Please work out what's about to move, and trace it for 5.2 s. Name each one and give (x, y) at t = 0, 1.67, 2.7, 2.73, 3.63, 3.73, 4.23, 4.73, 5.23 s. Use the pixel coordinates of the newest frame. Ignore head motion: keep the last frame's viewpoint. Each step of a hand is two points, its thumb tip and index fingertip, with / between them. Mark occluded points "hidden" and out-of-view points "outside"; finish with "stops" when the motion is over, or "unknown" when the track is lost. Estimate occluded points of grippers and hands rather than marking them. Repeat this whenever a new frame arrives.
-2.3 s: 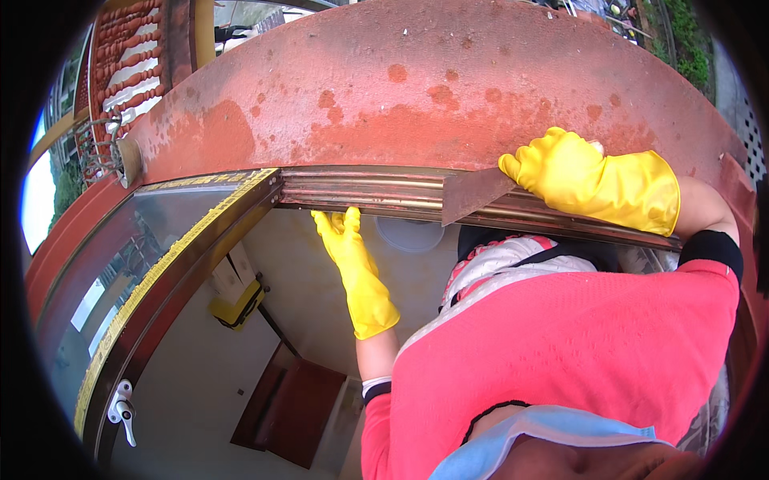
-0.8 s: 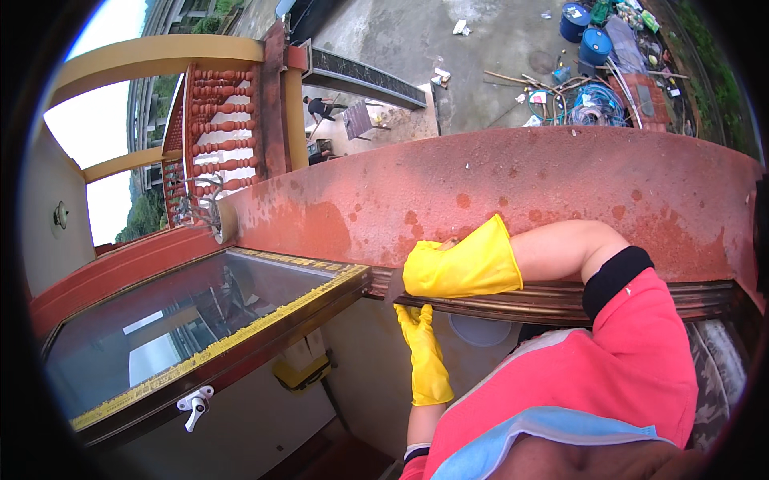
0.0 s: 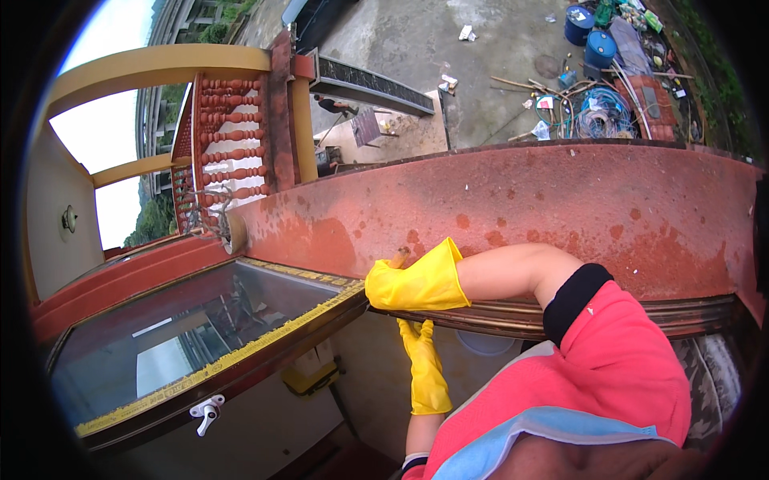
metal scraper with wooden handle: hidden (518, 248) (547, 307) (534, 306) (502, 309) (472, 302) (439, 305) (412, 306) (415, 306)

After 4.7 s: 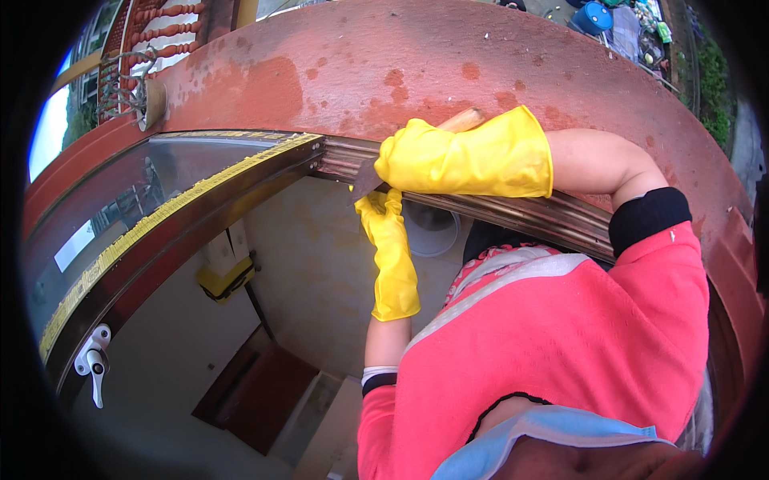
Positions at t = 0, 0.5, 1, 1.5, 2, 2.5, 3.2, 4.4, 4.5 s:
metal scraper with wooden handle: (371, 175) (374, 176) (331, 162) (345, 177) (334, 183) (323, 174) (397, 187) (476, 205) (446, 197)
left hand: (392, 186)/(362, 173) (398, 195)/(357, 186) (400, 189)/(356, 178) (398, 189)/(356, 180) (394, 195)/(355, 183) (385, 185)/(354, 177) (388, 193)/(362, 180) (387, 194)/(349, 183) (386, 190)/(348, 178)
right hand: (417, 167)/(413, 157) (410, 175)/(408, 167) (398, 167)/(398, 161) (385, 178)/(378, 171) (373, 187)/(371, 181) (360, 183)/(356, 178) (421, 188)/(416, 183) (511, 205)/(506, 195) (493, 198)/(481, 189)

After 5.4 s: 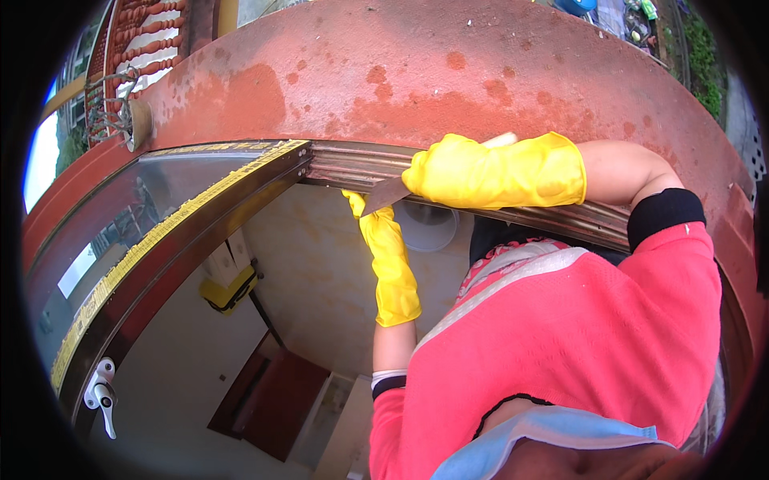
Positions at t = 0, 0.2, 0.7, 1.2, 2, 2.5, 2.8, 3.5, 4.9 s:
metal scraper with wooden handle: (395, 188) (411, 190) (337, 180) (343, 181) (528, 176) (606, 232) (563, 231) (554, 226) (491, 205)
left hand: (384, 189)/(351, 174) (387, 192)/(352, 180) (388, 187)/(351, 177) (390, 186)/(346, 177) (397, 169)/(354, 165) (389, 127)/(371, 107) (379, 126)/(374, 114) (373, 131)/(371, 121) (375, 124)/(372, 113)
right hand: (440, 191)/(432, 184) (440, 193)/(436, 186) (363, 188)/(365, 187) (357, 179)/(359, 173) (576, 198)/(564, 181) (622, 243)/(611, 221) (589, 239)/(584, 225) (582, 226)/(581, 218) (528, 207)/(522, 197)

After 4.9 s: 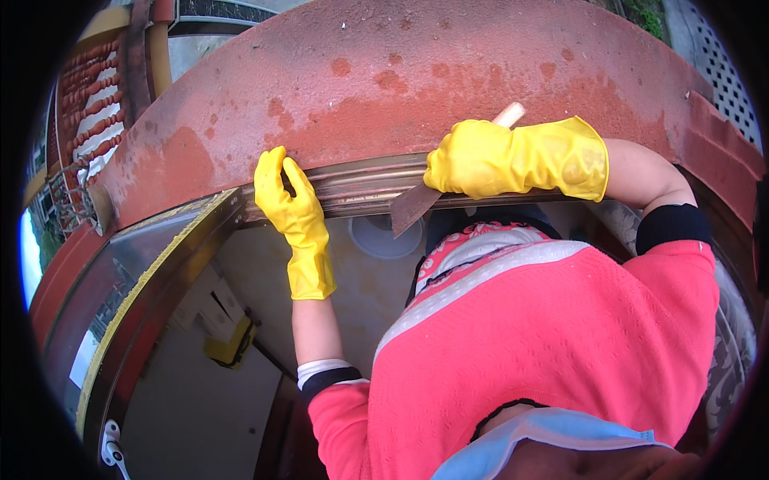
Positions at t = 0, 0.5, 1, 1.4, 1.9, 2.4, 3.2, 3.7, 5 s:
metal scraper with wooden handle: (422, 198) (479, 190) (507, 191) (524, 189) (485, 196) (502, 190) (470, 195) (434, 191) (515, 121)
left hand: (286, 157)/(280, 148) (284, 161)/(277, 153) (281, 160)/(275, 151) (279, 160)/(272, 153) (279, 160)/(273, 153) (280, 165)/(272, 157) (279, 163)/(270, 155) (282, 165)/(274, 155) (473, 121)/(509, 113)
right hand: (461, 187)/(451, 179) (510, 175)/(501, 168) (541, 180)/(535, 169) (554, 183)/(552, 174) (519, 183)/(515, 173) (533, 180)/(525, 172) (502, 174)/(496, 161) (465, 174)/(464, 162) (608, 187)/(652, 123)

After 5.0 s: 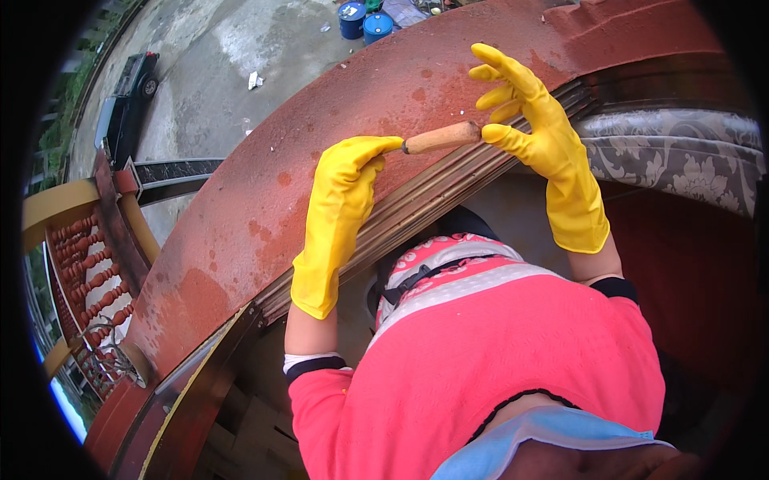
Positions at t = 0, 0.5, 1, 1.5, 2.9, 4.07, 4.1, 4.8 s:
metal scraper with wooden handle: (406, 146) (362, 137) (350, 265) (421, 228) (497, 146) (491, 143) (500, 138) (534, 116)
left hand: (380, 165)/(397, 144) (390, 129)/(387, 108) (309, 294)/(342, 257) (380, 252)/(408, 220) (469, 151)/(486, 141) (472, 145)/(483, 136) (479, 143)/(490, 134) (509, 114)/(523, 110)
right hand: (476, 137)/(472, 70) (416, 213)/(401, 183) (519, 115)/(521, 96) (524, 116)/(521, 106) (589, 102)/(583, 90) (581, 101)/(575, 91) stops

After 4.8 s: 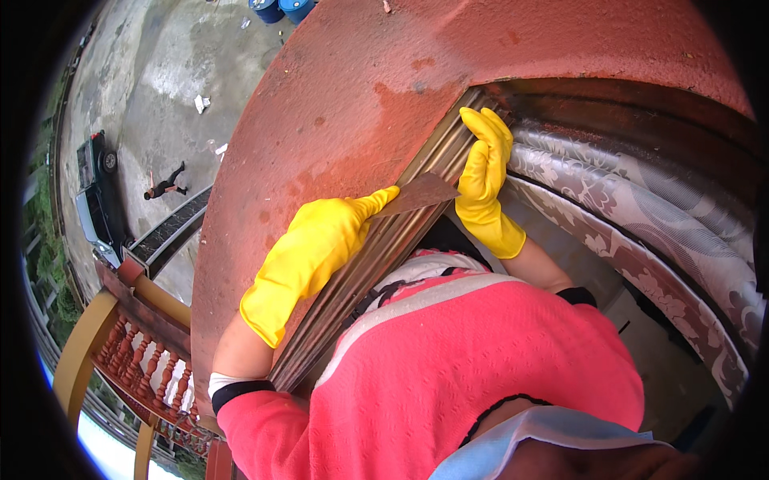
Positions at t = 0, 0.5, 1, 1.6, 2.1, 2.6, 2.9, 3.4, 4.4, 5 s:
metal scraper with wooden handle: (404, 198) (388, 219) (423, 189) (416, 213) (402, 217) (417, 197) (402, 218) (350, 287) (340, 307) (352, 296)
left hand: (364, 224)/(389, 192) (350, 237)/(377, 206) (397, 214)/(406, 182) (391, 241)/(401, 213) (378, 238)/(395, 214) (392, 217)/(409, 195) (376, 238)/(394, 214) (330, 301)/(346, 274) (322, 327)/(329, 302) (332, 318)/(341, 289)
right hand: (480, 145)/(469, 117) (476, 143)/(468, 118) (505, 129)/(484, 111) (484, 114)/(475, 99) (494, 113)/(483, 98) (492, 118)/(481, 101) (493, 122)/(481, 104) (490, 118)/(481, 101) (494, 101)/(483, 90) (490, 90)/(481, 81)

